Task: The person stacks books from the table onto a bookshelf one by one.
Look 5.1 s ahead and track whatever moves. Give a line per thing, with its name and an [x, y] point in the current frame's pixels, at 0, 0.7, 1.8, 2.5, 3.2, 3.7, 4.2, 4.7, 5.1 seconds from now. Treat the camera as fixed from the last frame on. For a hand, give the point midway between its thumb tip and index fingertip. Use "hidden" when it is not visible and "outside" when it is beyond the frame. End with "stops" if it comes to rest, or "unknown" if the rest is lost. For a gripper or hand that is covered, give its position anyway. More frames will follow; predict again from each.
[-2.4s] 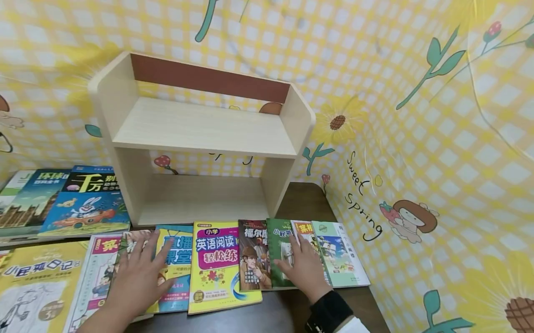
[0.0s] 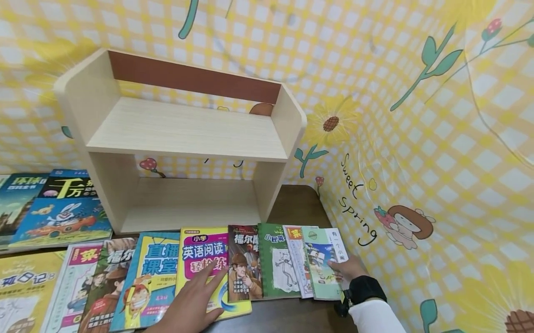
light green and white book with sailing ship picture: [325, 263] [296, 271] [229, 281] [226, 281] [205, 252] [198, 228] [197, 219] [199, 203] [201, 177]
left hand: [221, 288] [217, 274] [190, 256] [185, 252] [156, 236] [146, 220] [143, 214] [150, 203] [153, 177]
right hand: [322, 259] [306, 258] [240, 257] [233, 254] [250, 228] [245, 227] [241, 225] [243, 206] [241, 182]

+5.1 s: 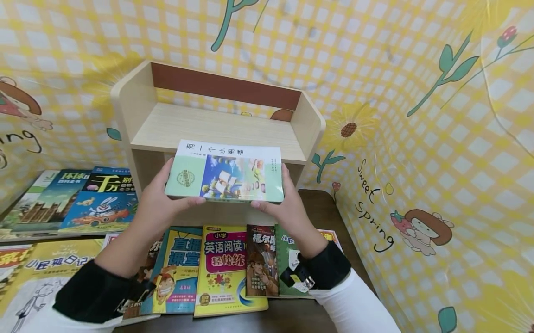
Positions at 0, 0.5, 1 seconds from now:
light green and white book with sailing ship picture: [227, 172] [227, 159] hidden
left hand: [184, 173] [184, 159] unknown
right hand: [261, 180] [257, 165] unknown

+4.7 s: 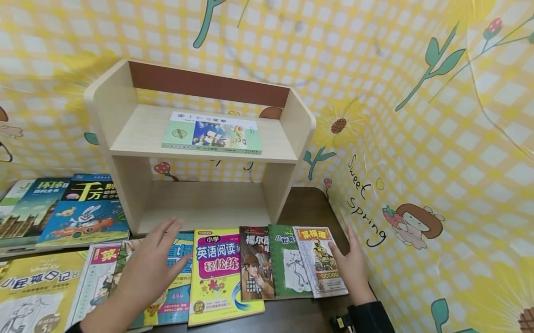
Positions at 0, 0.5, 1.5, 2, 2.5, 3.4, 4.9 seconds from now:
pale pink cartoon book with red and yellow title: [322, 261] [322, 261] [320, 259] [318, 259] [313, 259] [315, 260] [270, 272]
left hand: [181, 239] [196, 258] [202, 273] stops
right hand: [330, 232] [332, 251] [324, 267] [322, 264] [318, 263] [327, 253] [283, 247]

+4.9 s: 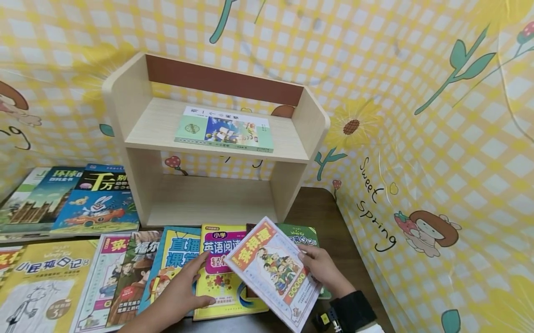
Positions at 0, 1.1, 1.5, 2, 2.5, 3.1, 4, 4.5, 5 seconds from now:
pale pink cartoon book with red and yellow title: [276, 272] [245, 281] [242, 280] [236, 264] [226, 245] [219, 237] [221, 232] [222, 223] [220, 223]
left hand: [208, 272] [209, 272] [206, 271] [196, 264] [187, 251] [181, 245] [188, 238] [192, 227] [192, 229]
right hand: [289, 248] [256, 249] [254, 247] [262, 235] [262, 229] [245, 240] [246, 238] [239, 229] [235, 228]

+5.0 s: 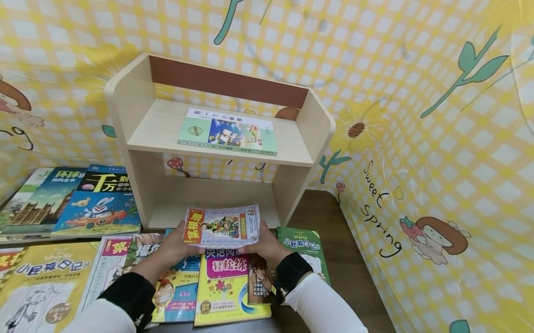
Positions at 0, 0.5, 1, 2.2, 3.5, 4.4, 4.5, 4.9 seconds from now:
pale pink cartoon book with red and yellow title: [222, 226] [222, 222] [221, 218] [222, 208] [222, 203] stops
right hand: [238, 231] [236, 231] [237, 226] [239, 216] [239, 211] [241, 219] [243, 223] [262, 243]

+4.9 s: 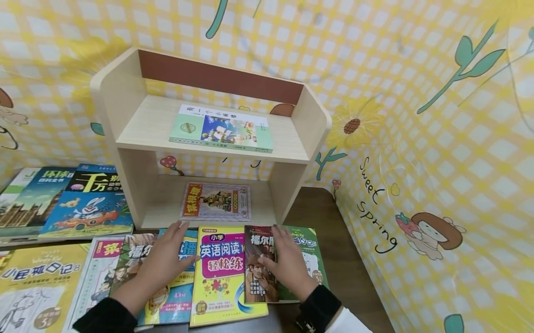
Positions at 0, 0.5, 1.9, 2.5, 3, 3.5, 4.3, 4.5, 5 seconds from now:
dark green Diary of a Wimpy Kid book: [305, 260] [305, 260] [298, 263] [299, 263] [274, 277] [241, 288] [237, 293] stops
left hand: [186, 237] [191, 261] [203, 280] [202, 280] [200, 278] [191, 270] [200, 280] [201, 279] [196, 280]
right hand: [258, 242] [300, 259] [300, 269] [308, 260] [285, 261] [255, 261] [248, 264] [248, 262] [246, 258]

